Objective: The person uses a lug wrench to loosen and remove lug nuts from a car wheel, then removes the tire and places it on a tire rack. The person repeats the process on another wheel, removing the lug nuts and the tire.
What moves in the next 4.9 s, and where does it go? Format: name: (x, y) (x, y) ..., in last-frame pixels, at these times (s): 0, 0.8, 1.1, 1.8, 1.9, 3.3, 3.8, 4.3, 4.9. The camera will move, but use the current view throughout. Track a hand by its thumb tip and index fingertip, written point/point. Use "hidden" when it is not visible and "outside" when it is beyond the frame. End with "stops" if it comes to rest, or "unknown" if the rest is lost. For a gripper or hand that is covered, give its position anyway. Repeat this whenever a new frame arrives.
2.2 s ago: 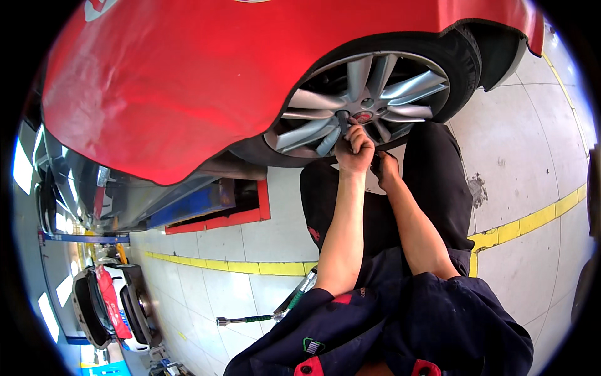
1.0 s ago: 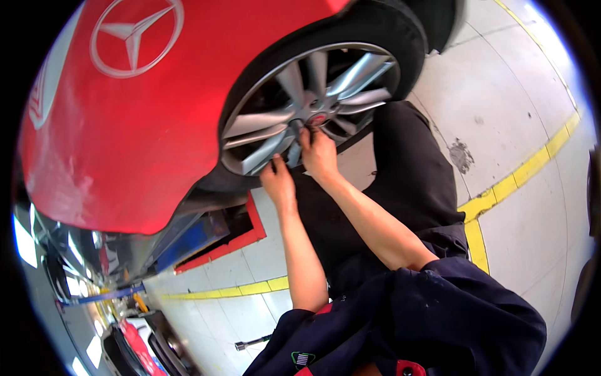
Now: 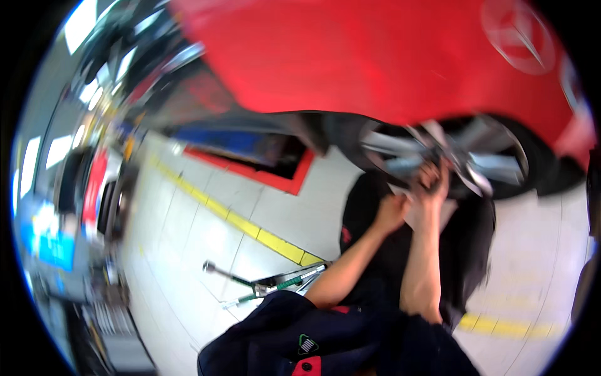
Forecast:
car wheel with black tire and silver rim: (441, 155) (441, 161) (511, 172) (489, 178) (493, 175) (449, 154) stops
left hand: (408, 202)/(408, 203) (447, 184)/(453, 165) (487, 147)/(491, 137) (420, 168)/(434, 158) (418, 172)/(432, 162) (458, 140)/(461, 131) (392, 173)/(394, 180) stops
right hand: (445, 159)/(440, 174) (444, 173)/(438, 171) (444, 174)/(442, 174) (436, 168)/(428, 163) (435, 168)/(430, 170) (444, 168)/(434, 160) (424, 163)/(429, 167) (434, 165)/(425, 172) (432, 165)/(434, 165)

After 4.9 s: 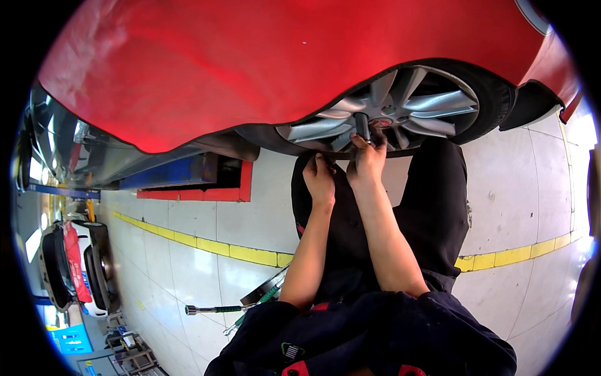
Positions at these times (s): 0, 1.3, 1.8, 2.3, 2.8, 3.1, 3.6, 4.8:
right hand: (363, 129)/(367, 128) (373, 132)/(360, 127) (362, 133)/(361, 128) (362, 134)/(366, 129) (378, 131)/(368, 124) (367, 130)/(364, 124) (380, 130)/(367, 119) (377, 134)/(368, 130)

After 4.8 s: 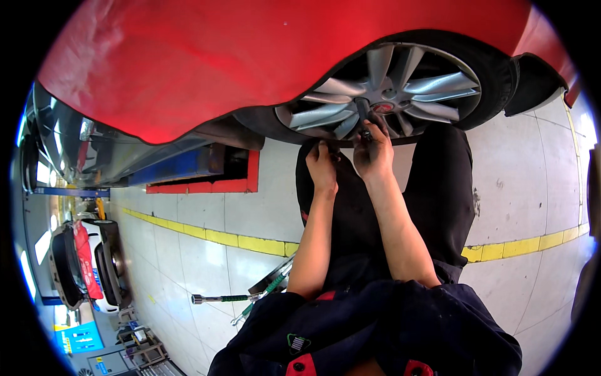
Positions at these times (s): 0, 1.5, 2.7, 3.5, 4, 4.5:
dark deep lug socket: (364, 117) (309, 176) (312, 295) hidden hidden hidden
car wheel with black tire and silver rim: (381, 95) (381, 95) (381, 95) (381, 103) (378, 117) (380, 115)
left hand: (322, 142)/(334, 146) (276, 168)/(283, 179) (307, 288)/(310, 295) (292, 233)/(302, 228) (284, 113)/(290, 99) (267, 139)/(284, 106)
right hand: (380, 119)/(370, 116) (316, 157)/(320, 169) (310, 227)/(308, 213) (434, 61)/(426, 57) (419, 66)/(406, 57) (440, 73)/(414, 61)

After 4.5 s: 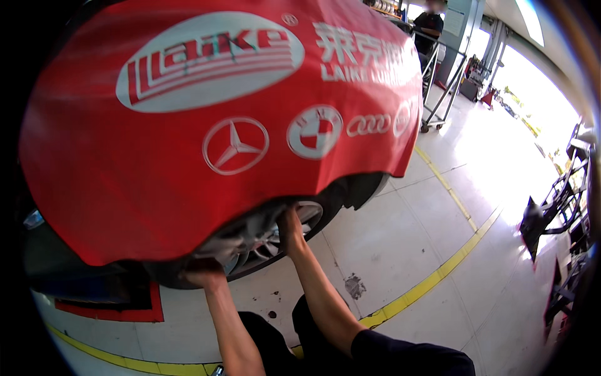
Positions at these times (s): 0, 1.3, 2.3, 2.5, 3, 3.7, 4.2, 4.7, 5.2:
car wheel with black tire and silver rim: (255, 241) (390, 300) (435, 239) (442, 215) (431, 170) (433, 134) (422, 111) (421, 106) (416, 105)
left hand: (174, 269)/(183, 242) (359, 241)/(356, 239) (440, 192)/(431, 200) (445, 146)/(443, 158) (431, 140)/(422, 149) (438, 116)/(425, 114) (412, 94)/(405, 98) (421, 93)/(411, 93) (415, 87)/(406, 88)
right hand: (291, 203)/(275, 196) (473, 295)/(448, 315) (473, 233)/(477, 244) (468, 186)/(465, 202) (455, 157)/(454, 171) (446, 117)/(444, 123) (444, 103)/(444, 103) (441, 99)/(444, 106) (434, 100)/(438, 109)

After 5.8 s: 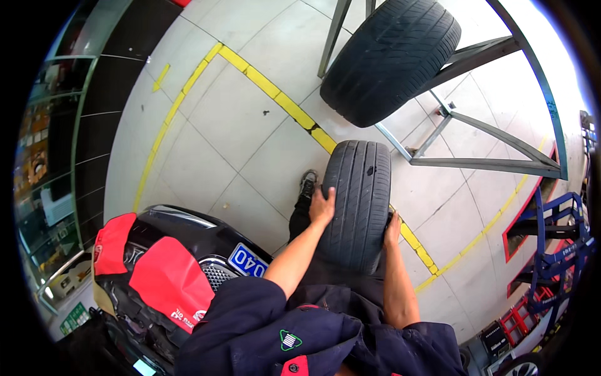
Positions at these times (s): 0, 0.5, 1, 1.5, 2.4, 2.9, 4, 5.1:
car wheel with black tire and silver rim: (357, 205) (371, 223) (374, 219) (422, 194) (452, 125) (442, 119) hidden hidden
left hand: (330, 188)/(319, 188) (335, 220)/(340, 228) (336, 216)/(341, 222) (374, 182)/(382, 189) (288, 227)/(281, 226) (376, 303)/(369, 299) (427, 325)/(427, 321) (390, 366)/(390, 365)
right hand: (396, 212)/(389, 210) (386, 248)/(376, 246) (388, 242)/(376, 239) (444, 220)/(430, 208) (485, 116)/(496, 112) (467, 103)/(479, 93) (392, 284)/(390, 281) (355, 347)/(357, 345)

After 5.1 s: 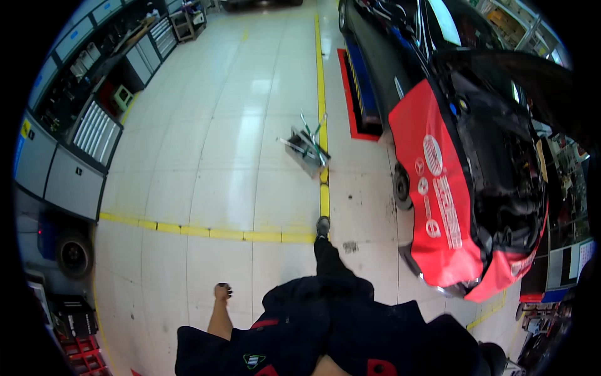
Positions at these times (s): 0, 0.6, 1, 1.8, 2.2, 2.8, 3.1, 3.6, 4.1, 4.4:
left hand: (228, 285)/(229, 284) (251, 212)/(252, 216) (240, 155)/(241, 158) (228, 165)/(231, 169) (229, 108)/(231, 113) (212, 78)/(212, 84) (224, 69)/(225, 75) (270, 49)/(268, 53) (404, 129)/(406, 135) (399, 174)/(401, 176)
right hand: (391, 304)/(389, 305) (335, 103)/(334, 103) (328, 131)/(329, 134) (312, 91)/(313, 96) (331, 126)/(331, 132) (274, 71)/(276, 77) (290, 81)/(290, 86) (291, 115)/(289, 122) (328, 146)/(326, 151) (332, 159)/(329, 162)

